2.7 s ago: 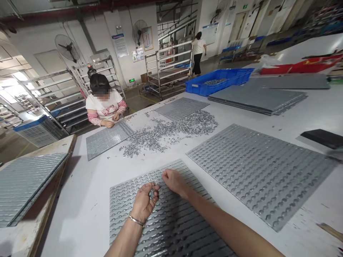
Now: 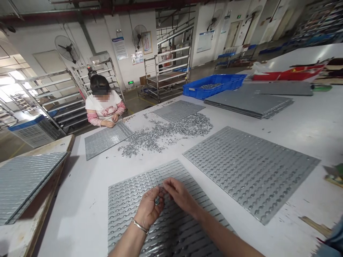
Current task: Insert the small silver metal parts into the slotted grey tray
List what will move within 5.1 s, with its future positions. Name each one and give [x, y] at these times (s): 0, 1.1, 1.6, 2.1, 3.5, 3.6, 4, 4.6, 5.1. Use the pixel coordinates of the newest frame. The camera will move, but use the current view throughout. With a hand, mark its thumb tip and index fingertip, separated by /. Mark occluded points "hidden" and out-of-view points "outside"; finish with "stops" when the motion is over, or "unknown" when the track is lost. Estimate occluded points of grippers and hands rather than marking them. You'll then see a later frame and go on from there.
handful of small silver metal parts: [157, 201] [149, 201] [150, 202] [156, 205] [151, 203] [151, 203] [158, 204] [152, 204] [156, 206]
left hand: [159, 187]/[159, 190] [152, 191]/[150, 190] [153, 191]/[152, 189] [162, 193]/[160, 196] [156, 189]/[153, 192] [155, 188]/[152, 193] [159, 185]/[159, 195] [157, 191]/[155, 193] [162, 193]/[158, 196]
right hand: [163, 182]/[164, 187] [167, 181]/[166, 185] [164, 180]/[163, 183] [161, 190]/[164, 196] [165, 182]/[164, 181] [163, 182]/[163, 185] [163, 190]/[164, 194] [167, 184]/[167, 189] [164, 189]/[165, 192]

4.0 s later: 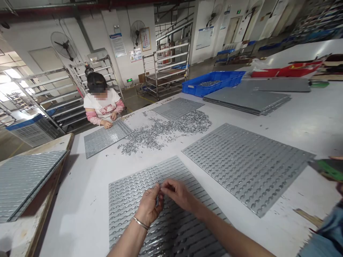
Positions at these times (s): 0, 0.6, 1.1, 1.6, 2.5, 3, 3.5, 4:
handful of small silver metal parts: [158, 200] [152, 201] [156, 202] [154, 201] [163, 210] [158, 213] [156, 220] [156, 223]
left hand: [159, 182]/[159, 192] [156, 187]/[155, 190] [161, 189]/[158, 192] [157, 188]/[155, 192] [171, 200]/[166, 201] [162, 199]/[160, 200] [161, 206]/[158, 208] [160, 208]/[159, 208]
right hand: [162, 186]/[164, 191] [166, 181]/[166, 186] [164, 185]/[164, 188] [167, 184]/[169, 190] [169, 198]/[173, 204] [174, 190]/[171, 191] [171, 190]/[168, 188] [169, 184]/[169, 188]

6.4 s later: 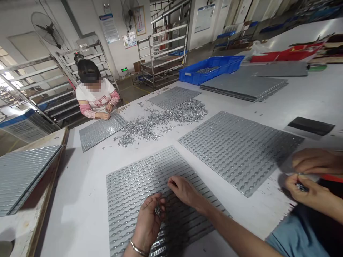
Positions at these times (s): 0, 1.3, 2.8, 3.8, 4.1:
handful of small silver metal parts: [158, 211] [161, 216] [163, 216] [159, 220] [161, 219]
left hand: [160, 196]/[159, 196] [163, 199]/[162, 200] [167, 201]/[164, 200] [160, 203]/[159, 207] [163, 203]/[161, 208]
right hand: [169, 184]/[171, 189] [173, 187]/[175, 191] [176, 189]/[178, 196] [173, 190]/[174, 197] [173, 189]/[171, 191]

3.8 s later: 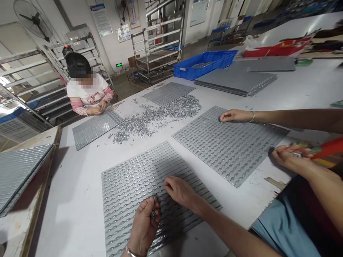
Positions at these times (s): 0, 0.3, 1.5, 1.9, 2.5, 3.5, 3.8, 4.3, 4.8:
handful of small silver metal parts: [153, 214] [155, 213] [170, 228] [168, 227] hidden [170, 240] [169, 238] [165, 229] [169, 234]
left hand: [154, 198]/[154, 202] [157, 197]/[156, 203] [173, 212]/[173, 217] [165, 207]/[170, 214] [172, 219]/[182, 233] [173, 221]/[174, 226] [171, 215]/[177, 229] [167, 213]/[165, 215] [172, 218]/[172, 218]
right hand: [167, 185]/[168, 191] [168, 184]/[165, 186] [170, 189]/[170, 195] [170, 192]/[170, 194] [184, 242]/[173, 241] [173, 193]/[172, 197] [173, 193]/[172, 199] [172, 195]/[171, 192] [177, 197]/[179, 204]

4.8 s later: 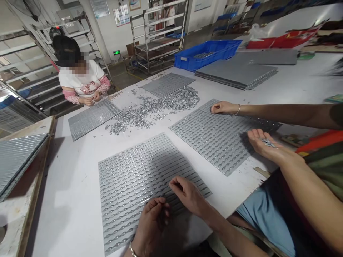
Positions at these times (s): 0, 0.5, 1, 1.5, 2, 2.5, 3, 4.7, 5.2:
handful of small silver metal parts: [161, 216] [159, 216] [159, 214] [161, 217] [163, 221] [167, 221] [168, 228] hidden [170, 235]
left hand: [164, 202]/[165, 202] [161, 199]/[162, 203] [161, 201]/[161, 201] [169, 205]/[167, 206] [166, 204]/[162, 204] [168, 206]/[167, 211] [173, 215]/[170, 212] [179, 223]/[176, 232] [179, 233]/[175, 227]
right hand: [170, 184]/[171, 190] [168, 185]/[167, 190] [169, 185]/[167, 185] [171, 199]/[174, 207] [171, 189]/[170, 193] [174, 204]/[173, 209] [175, 193]/[175, 199] [186, 226]/[185, 232] [177, 200]/[176, 204]

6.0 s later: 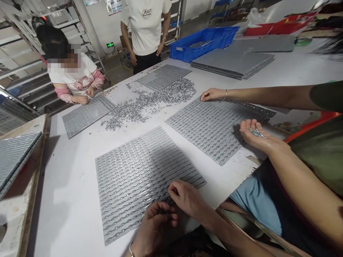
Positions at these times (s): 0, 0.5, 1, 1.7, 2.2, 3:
handful of small silver metal parts: [166, 215] [164, 212] [167, 218] [171, 226] [171, 216] [174, 233]
left hand: [169, 214]/[169, 210] [158, 198]/[167, 200] unknown
right hand: [171, 187]/[172, 192] [174, 212]/[172, 215] [184, 211]/[180, 213] [173, 192]/[172, 195] [177, 218]/[175, 225] [175, 197]/[175, 202]

